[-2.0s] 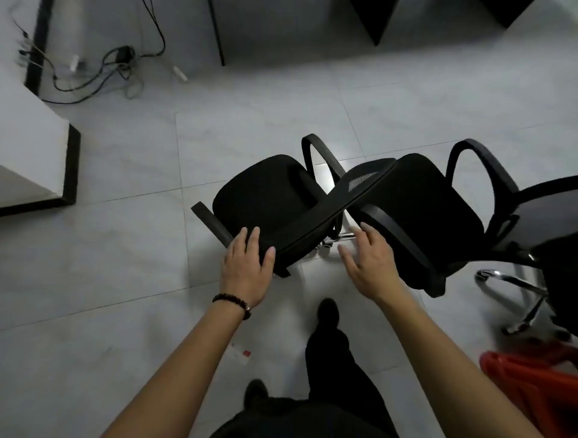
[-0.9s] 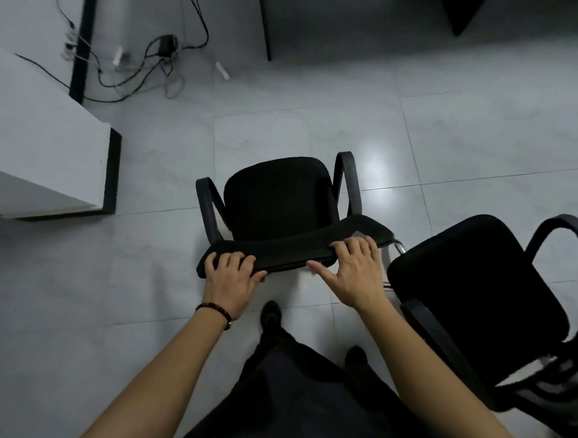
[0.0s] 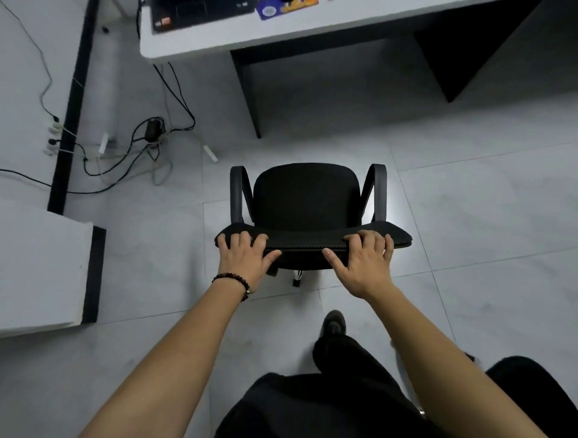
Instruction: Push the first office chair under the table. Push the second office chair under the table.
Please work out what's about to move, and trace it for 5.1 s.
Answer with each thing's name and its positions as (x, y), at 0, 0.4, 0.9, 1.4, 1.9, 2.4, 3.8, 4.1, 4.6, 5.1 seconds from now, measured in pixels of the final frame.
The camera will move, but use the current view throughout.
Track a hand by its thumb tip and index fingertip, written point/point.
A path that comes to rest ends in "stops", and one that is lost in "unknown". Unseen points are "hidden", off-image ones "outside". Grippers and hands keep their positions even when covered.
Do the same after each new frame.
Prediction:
black mesh-back office chair: (307, 215) (337, 136) (339, 88) (329, 74) (319, 73) (303, 72) (334, 133) stops
left hand: (275, 249)/(261, 238) (320, 150)/(305, 148) (327, 93)/(308, 98) (314, 77)/(298, 85) (302, 68)/(284, 82) (288, 68)/(268, 79) (403, 243)/(414, 231) outside outside outside
right hand: (329, 248)/(348, 240) (366, 149)/(383, 153) (370, 88)/(389, 102) (355, 67)/(371, 75) (341, 61)/(355, 70) (324, 55)/(338, 65) (447, 415)/(484, 431) outside outside unknown

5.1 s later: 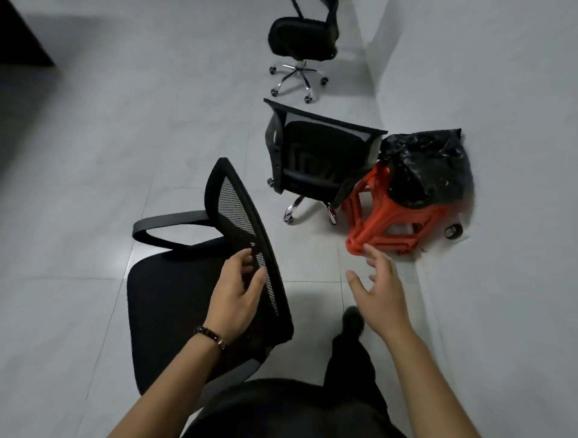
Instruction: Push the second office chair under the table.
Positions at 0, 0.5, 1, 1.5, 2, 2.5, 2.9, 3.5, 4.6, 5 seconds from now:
black mesh-back office chair: (203, 294) (211, 291) (199, 303) (135, 315) (78, 289) outside outside outside outside outside
left hand: (262, 270)/(250, 247) (274, 233)/(259, 241) (217, 275)/(235, 300) (143, 356)/(144, 361) outside/(23, 326) outside outside outside outside outside
right hand: (350, 271)/(363, 245) (259, 183)/(243, 169) (223, 220)/(223, 219) (165, 276)/(175, 262) (54, 233)/(78, 222) outside outside outside outside outside

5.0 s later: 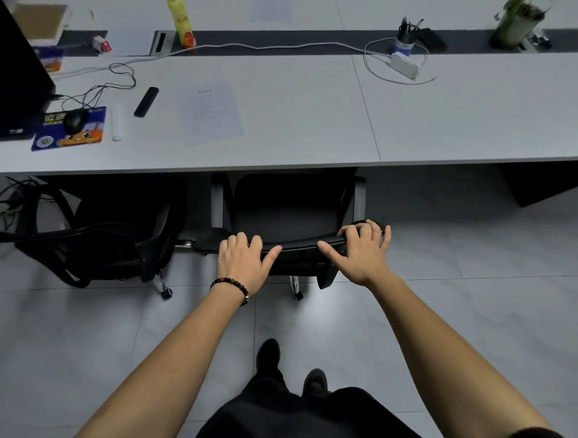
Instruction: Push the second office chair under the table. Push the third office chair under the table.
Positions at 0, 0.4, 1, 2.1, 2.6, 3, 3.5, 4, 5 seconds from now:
black mesh-back office chair: (289, 226) (291, 228) (290, 228) (337, 264) stops
left hand: (275, 246)/(252, 252) (284, 244)/(261, 251) (282, 245)/(265, 246) outside unknown
right hand: (324, 242)/(341, 238) (332, 240)/(348, 236) (334, 240)/(348, 234) outside unknown

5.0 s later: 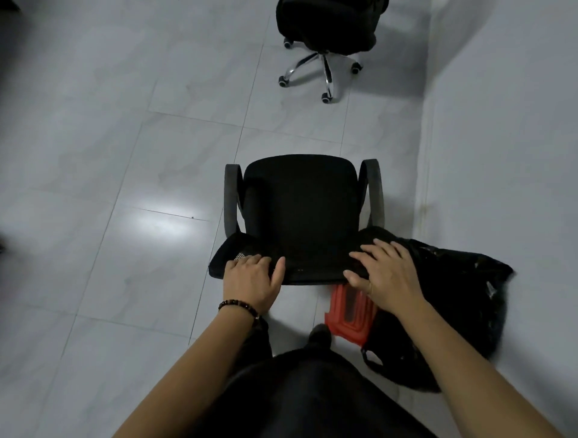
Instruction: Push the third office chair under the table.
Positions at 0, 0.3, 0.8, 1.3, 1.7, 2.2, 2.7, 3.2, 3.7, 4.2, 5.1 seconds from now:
black mesh-back office chair: (303, 217) (290, 198) (260, 159) (239, 131) (228, 106) (193, 64) (139, 48) (75, 68) outside outside outside
left hand: (281, 259)/(270, 275) (263, 225)/(256, 246) (226, 154)/(224, 182) (227, 103)/(232, 124) (223, 51)/(224, 73) outside/(184, 10) outside outside outside outside outside
right hand: (346, 266)/(355, 257) (330, 226)/(339, 220) (286, 137)/(301, 137) (277, 60)/(283, 69) (260, 7)/(266, 25) outside outside outside outside outside outside

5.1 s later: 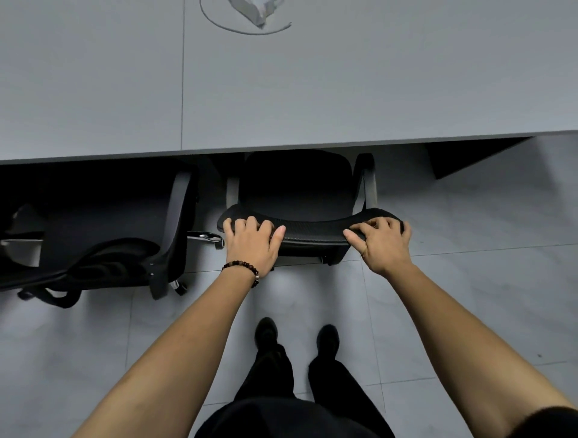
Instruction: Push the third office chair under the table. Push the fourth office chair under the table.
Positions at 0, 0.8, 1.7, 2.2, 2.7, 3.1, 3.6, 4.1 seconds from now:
black mesh-back office chair: (300, 208) (296, 221) (289, 220) stops
left hand: (280, 227)/(266, 236) (293, 266)/(279, 270) (287, 341)/(290, 321) outside outside outside unknown
right hand: (349, 229)/(355, 230) (368, 261)/(368, 255) (430, 424)/(446, 407) outside outside outside unknown

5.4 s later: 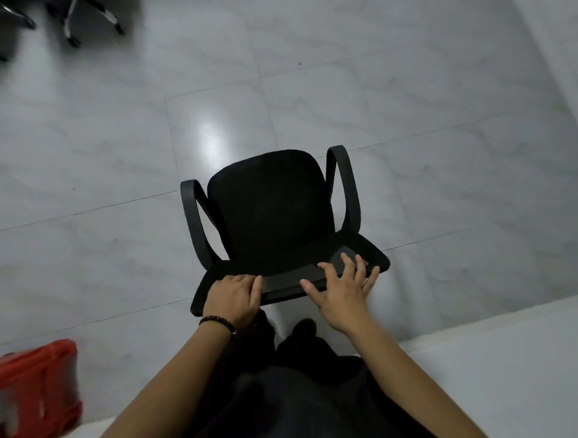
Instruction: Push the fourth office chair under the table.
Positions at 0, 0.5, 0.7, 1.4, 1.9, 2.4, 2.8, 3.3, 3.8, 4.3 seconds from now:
black mesh-back office chair: (275, 226) (253, 160) (237, 135) (185, 67) (158, 28) outside outside outside outside outside
left hand: (260, 276)/(258, 289) (224, 155)/(219, 178) (194, 118)/(196, 138) (131, 6)/(129, 26) outside outside outside outside outside outside
right hand: (305, 278)/(320, 262) (263, 158)/(281, 155) (236, 116)/(257, 117) outside/(191, 2) outside outside outside outside outside outside

